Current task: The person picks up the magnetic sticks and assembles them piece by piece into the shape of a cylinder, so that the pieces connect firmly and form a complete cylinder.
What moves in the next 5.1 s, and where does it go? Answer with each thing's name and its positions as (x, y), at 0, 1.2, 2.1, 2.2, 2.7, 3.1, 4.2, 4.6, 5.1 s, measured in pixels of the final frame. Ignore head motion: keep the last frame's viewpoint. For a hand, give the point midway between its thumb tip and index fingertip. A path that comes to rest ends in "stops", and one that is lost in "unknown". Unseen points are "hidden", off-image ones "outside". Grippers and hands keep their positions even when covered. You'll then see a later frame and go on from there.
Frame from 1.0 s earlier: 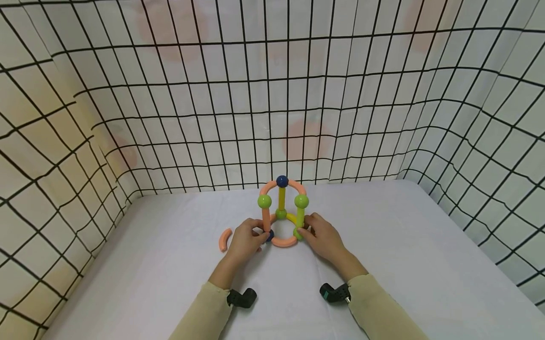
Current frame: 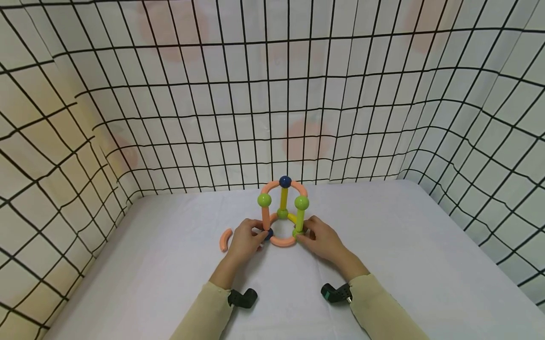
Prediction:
curved pink magnetic stick: (225, 239) (225, 239) (225, 239) (225, 239) (225, 240) (226, 239) (230, 235) (235, 232) (243, 228)
left hand: (272, 229) (246, 217) (229, 225) (229, 226) (232, 233) (232, 234) (239, 226) (243, 224) (250, 217)

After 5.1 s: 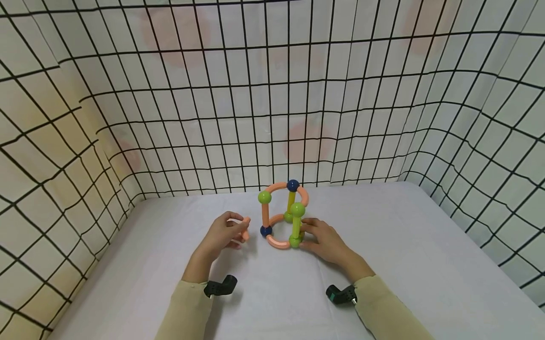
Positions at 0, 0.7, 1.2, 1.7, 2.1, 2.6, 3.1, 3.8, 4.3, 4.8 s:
curved pink magnetic stick: (244, 230) (251, 223) (255, 218) (259, 215) (262, 214) (264, 214) (265, 213) (266, 211) stops
left hand: (251, 219) (257, 212) (260, 208) (262, 207) stops
right hand: (302, 237) (300, 239) (298, 241) (297, 243) (295, 244) (294, 245) (293, 238) stops

